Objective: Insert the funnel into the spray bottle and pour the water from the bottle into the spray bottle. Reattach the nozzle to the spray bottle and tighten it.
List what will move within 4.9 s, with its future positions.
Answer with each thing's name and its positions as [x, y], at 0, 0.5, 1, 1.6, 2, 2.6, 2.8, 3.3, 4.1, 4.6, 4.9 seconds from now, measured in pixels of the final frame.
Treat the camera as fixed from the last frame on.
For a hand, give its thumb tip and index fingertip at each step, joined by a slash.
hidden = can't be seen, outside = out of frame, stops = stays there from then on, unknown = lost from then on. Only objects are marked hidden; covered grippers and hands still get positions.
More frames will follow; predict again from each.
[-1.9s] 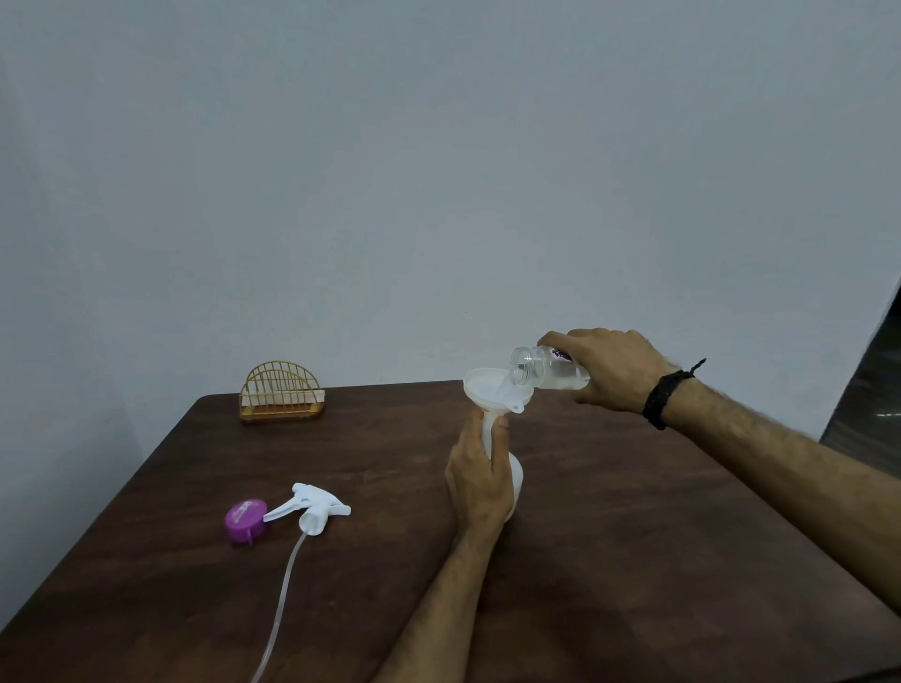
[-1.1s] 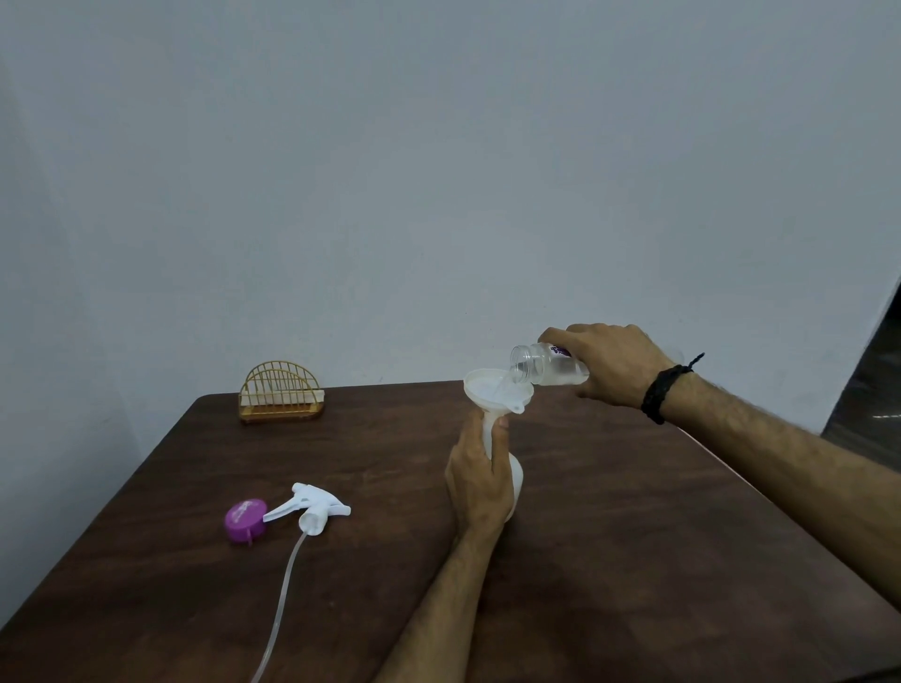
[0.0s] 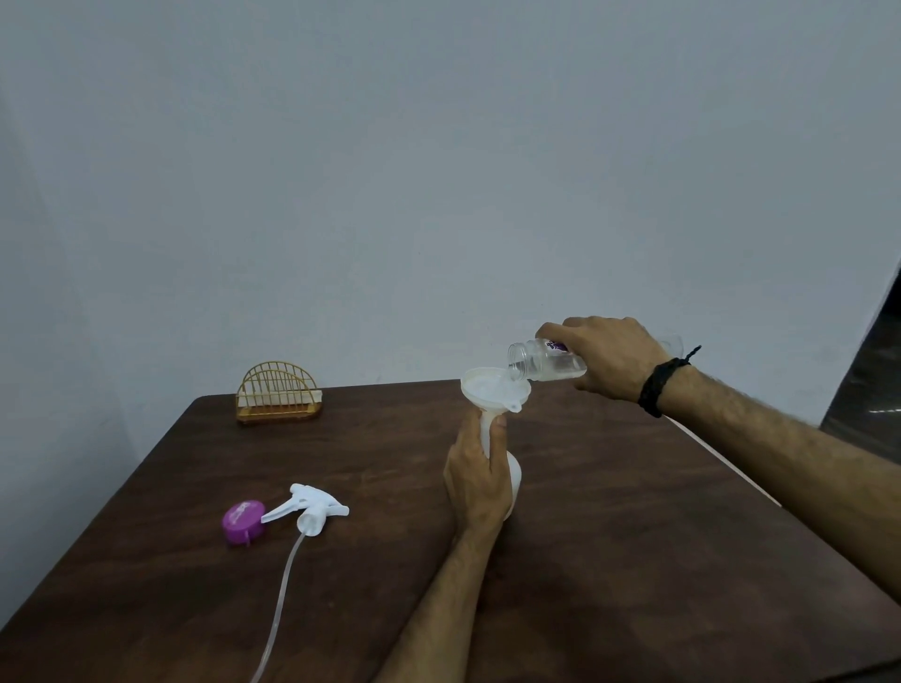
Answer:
clear water bottle: [583, 359] [588, 350] [590, 344] [590, 329] [589, 324] [572, 466] [565, 475] [465, 500] [403, 481] stops
purple bottle cap: [244, 521] [244, 521] [244, 521] [244, 521] [244, 521] [244, 521] [244, 521] [244, 521] [257, 511] [372, 387] [404, 403]
left hand: [494, 418]/[495, 415] [494, 418]/[494, 413] [494, 421]/[491, 408] [497, 418]/[491, 407] [497, 417]/[490, 405] [498, 416]/[494, 405] [501, 421]/[495, 416] [392, 462]/[379, 445] [267, 530]/[273, 486] [379, 388]/[390, 362] [419, 408]/[425, 383]
right hand: [573, 365]/[545, 337] [576, 355]/[542, 334] [571, 346]/[535, 328] [578, 331]/[536, 330] [582, 325]/[540, 330] [535, 464]/[551, 414] [532, 471]/[551, 423] [428, 503]/[448, 447] [365, 483]/[390, 429] [361, 476]/[386, 418] [362, 477]/[387, 418]

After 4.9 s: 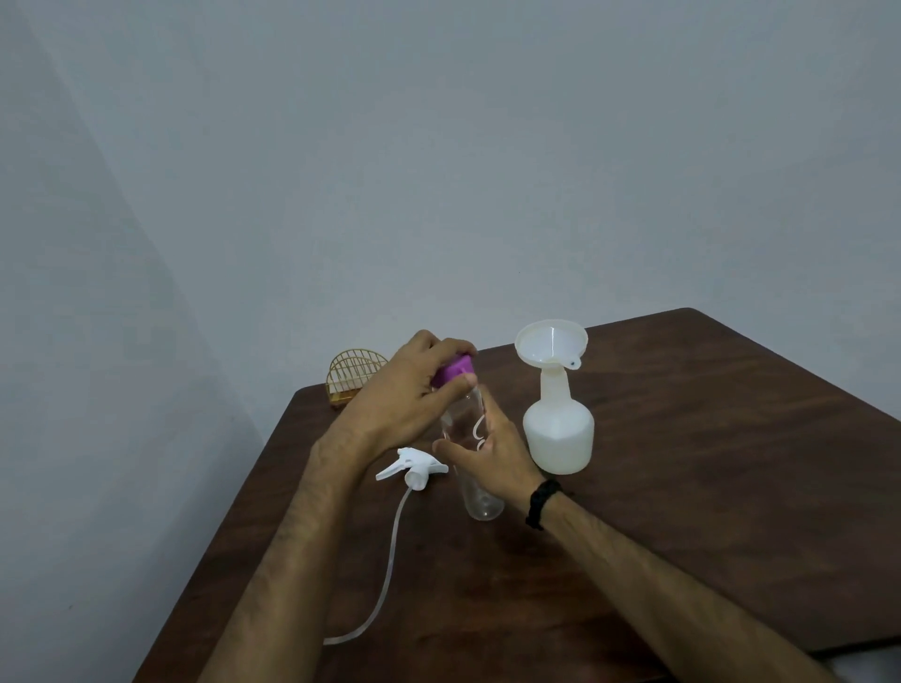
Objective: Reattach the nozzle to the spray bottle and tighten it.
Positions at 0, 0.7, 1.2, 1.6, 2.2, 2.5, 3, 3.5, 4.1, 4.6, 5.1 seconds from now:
clear water bottle: [472, 444] [479, 443] [475, 442] [475, 444] [474, 445] [472, 446] [474, 447] [458, 439] [462, 415] [481, 404] [491, 404]
purple bottle cap: [453, 370] [466, 372] [469, 364] [469, 360] [462, 365] [454, 369] [458, 377] [443, 370] [448, 355] [470, 345] [481, 343]
white plastic funnel: [550, 345] [550, 345] [550, 345] [550, 345] [550, 345] [550, 345] [550, 345] [550, 345] [553, 330] [619, 332] [683, 444]
left hand: [471, 373]/[475, 349] [489, 357]/[434, 344] [517, 359]/[455, 363] [531, 365]/[494, 340] [502, 369]/[457, 359] [488, 380]/[468, 355] [503, 407]/[460, 374] [489, 411]/[448, 399] [500, 445]/[464, 429] [521, 442]/[478, 425] [528, 461]/[459, 418]
right hand: [433, 442]/[449, 386] [436, 443]/[452, 385] [436, 442]/[456, 384] [440, 441]/[453, 389] [436, 441]/[456, 389] [435, 443]/[452, 390] [448, 485]/[458, 423] [526, 450]/[534, 444] [537, 353]/[553, 334] [629, 337]/[624, 329] [672, 431]/[693, 429]

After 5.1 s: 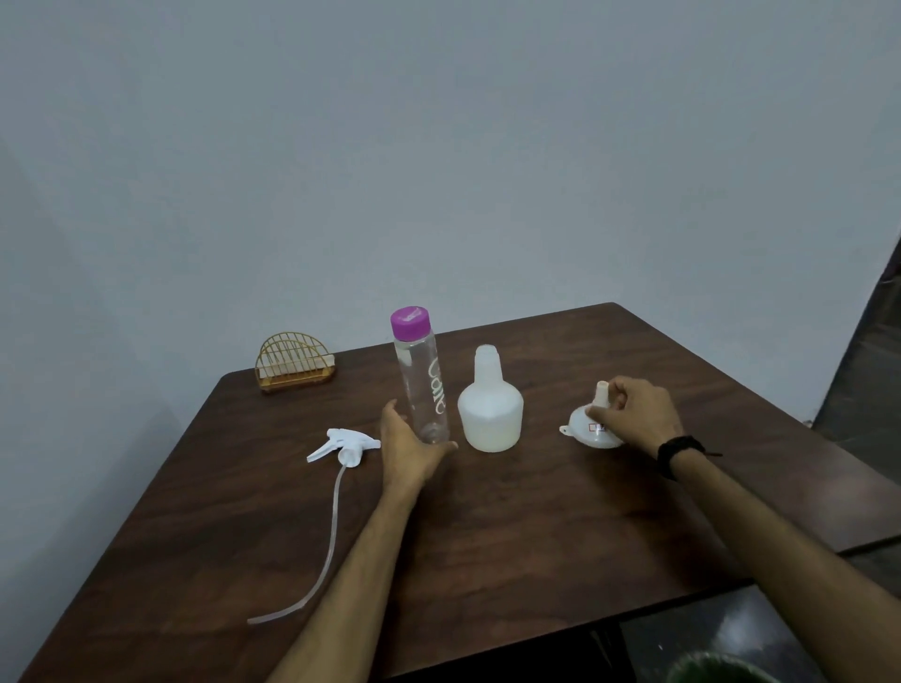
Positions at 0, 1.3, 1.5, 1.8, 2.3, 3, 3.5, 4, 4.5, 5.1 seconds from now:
translucent white spray bottle: [490, 408] [490, 408] [490, 408] [490, 408] [490, 408] [490, 408] [496, 408] [519, 410] [518, 399] [518, 396]
white spray nozzle with tube: [348, 445] [342, 426] [319, 363] [275, 277] [366, 124] [401, 141] [485, 244] [516, 299] [521, 287] [518, 286]
left hand: [459, 441]/[394, 400] [358, 428]/[337, 431] [340, 364]/[328, 375] [321, 289]/[325, 311] [415, 172]/[429, 192] [438, 193]/[448, 206] [502, 284]/[496, 277] [526, 339]/[525, 338] [523, 337]/[525, 335] [513, 339]/[507, 330]
right hand: [590, 412]/[606, 409] [484, 431]/[502, 399] [423, 456]/[429, 448] [351, 474]/[341, 459] [525, 303]/[507, 311] [486, 326]/[484, 340] [479, 362]/[483, 340] [506, 379]/[502, 372] [501, 378]/[507, 362] [499, 377]/[508, 364]

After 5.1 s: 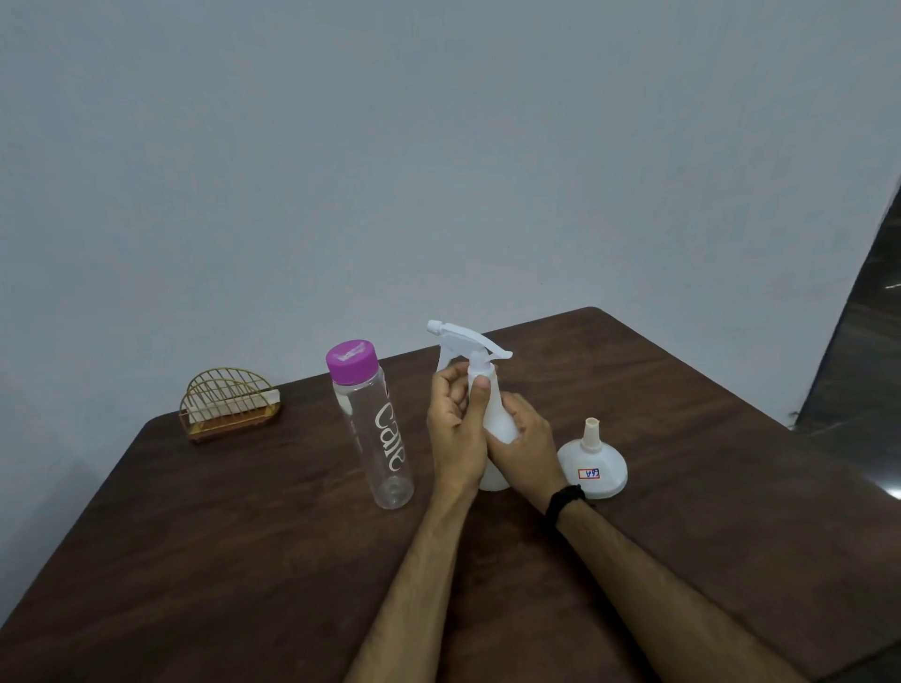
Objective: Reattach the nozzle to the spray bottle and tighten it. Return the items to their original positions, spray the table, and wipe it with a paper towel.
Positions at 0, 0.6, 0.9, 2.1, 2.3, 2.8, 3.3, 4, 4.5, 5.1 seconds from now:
clear water bottle: [374, 438] [374, 438] [374, 438] [374, 438] [374, 438] [374, 438] [374, 438] [377, 439] [464, 511] [592, 409]
purple bottle cap: [352, 360] [352, 360] [352, 360] [352, 360] [352, 360] [352, 360] [352, 360] [354, 362] [422, 410] [591, 329]
white plastic funnel: [591, 466] [591, 466] [591, 466] [591, 466] [591, 466] [591, 466] [591, 466] [583, 467] [617, 481] [634, 420]
translucent white spray bottle: [491, 441] [493, 441] [493, 442] [495, 442] [494, 442] [486, 454] [499, 495] [498, 476] stops
white spray nozzle with tube: [469, 346] [470, 347] [470, 348] [476, 346] [477, 346] [467, 355] [485, 375] stops
left hand: [481, 375]/[473, 362] [486, 374]/[479, 368] [475, 377]/[475, 365] [490, 372]/[491, 362] [489, 371]/[495, 364] [495, 406]/[473, 397] [480, 460]/[463, 451] [408, 461]/[370, 445] [517, 548]/[471, 508] [620, 438]/[574, 412]
right hand: [467, 420]/[478, 401] [471, 421]/[478, 400] [473, 420]/[478, 407] [471, 418]/[479, 394] [471, 416]/[479, 395] [466, 435]/[482, 415] [478, 461]/[513, 455] [561, 449]/[593, 413] [607, 455]/[617, 448] [624, 409]/[633, 399]

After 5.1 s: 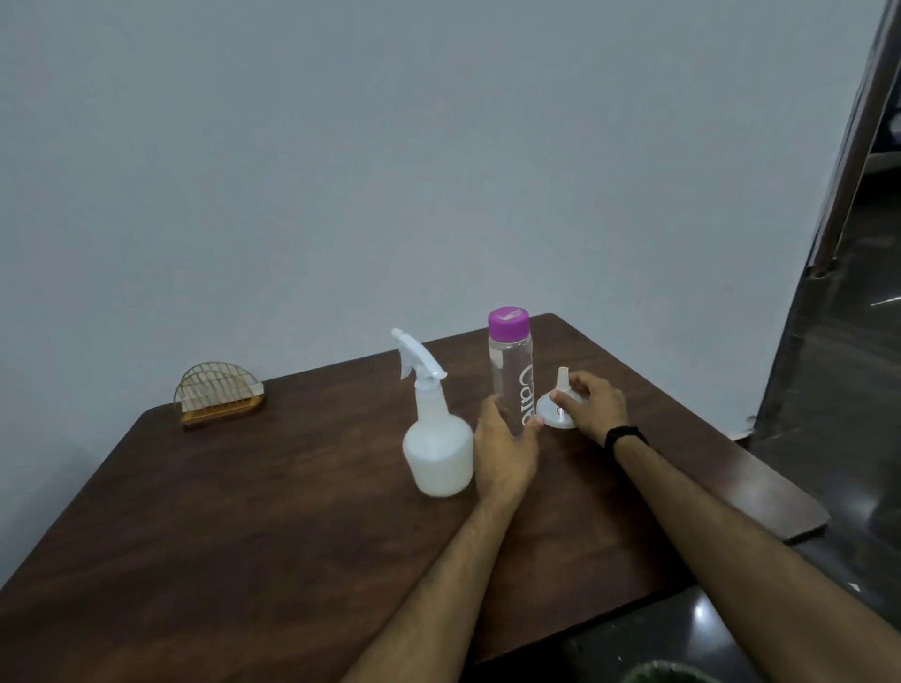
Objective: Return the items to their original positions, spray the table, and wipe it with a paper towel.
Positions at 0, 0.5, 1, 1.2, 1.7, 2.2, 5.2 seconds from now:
clear water bottle: [515, 390] [492, 315] [479, 311] stops
purple bottle cap: [508, 323] [487, 268] [473, 261] stops
white plastic funnel: [560, 404] [542, 342] [537, 330] stops
translucent white spray bottle: [438, 446] [438, 446] [438, 446] [438, 446] [438, 446] [432, 444] [464, 400]
white spray nozzle with tube: [420, 358] [420, 358] [420, 358] [420, 358] [420, 358] [411, 356] [443, 334]
left hand: [539, 415]/[505, 395] [508, 342]/[483, 340] [504, 340]/[454, 343] [519, 365]/[462, 350] [547, 460]/[525, 438] [457, 483]/[388, 446] [498, 424]/[446, 389]
right hand: [553, 395]/[563, 388] [538, 334]/[543, 332] [534, 315]/[553, 311] [541, 322]/[566, 311] [517, 382]/[518, 390] [393, 419]/[409, 380] unknown

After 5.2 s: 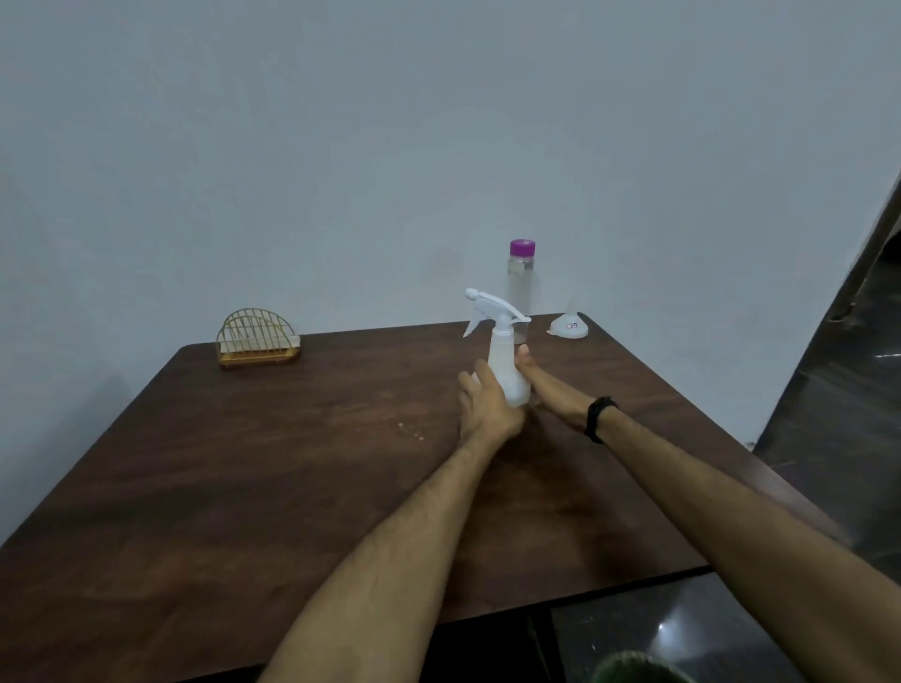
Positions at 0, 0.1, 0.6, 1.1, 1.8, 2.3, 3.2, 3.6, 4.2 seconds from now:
translucent white spray bottle: [501, 377] [494, 368] [468, 323] stops
white spray nozzle with tube: [494, 311] [488, 303] [461, 269] [459, 260] stops
folded paper towel: [259, 342] [259, 342] [259, 342] [259, 342] [259, 342] [258, 342] [310, 359] [345, 370] [427, 371]
left hand: [534, 404]/[486, 364] [524, 393]/[476, 353] [490, 341]/[455, 314] [468, 340]/[431, 315] [284, 381]/[242, 375] [283, 383]/[242, 374] [310, 351]/[319, 368] [340, 372]/[351, 372] [324, 420]/[310, 401]

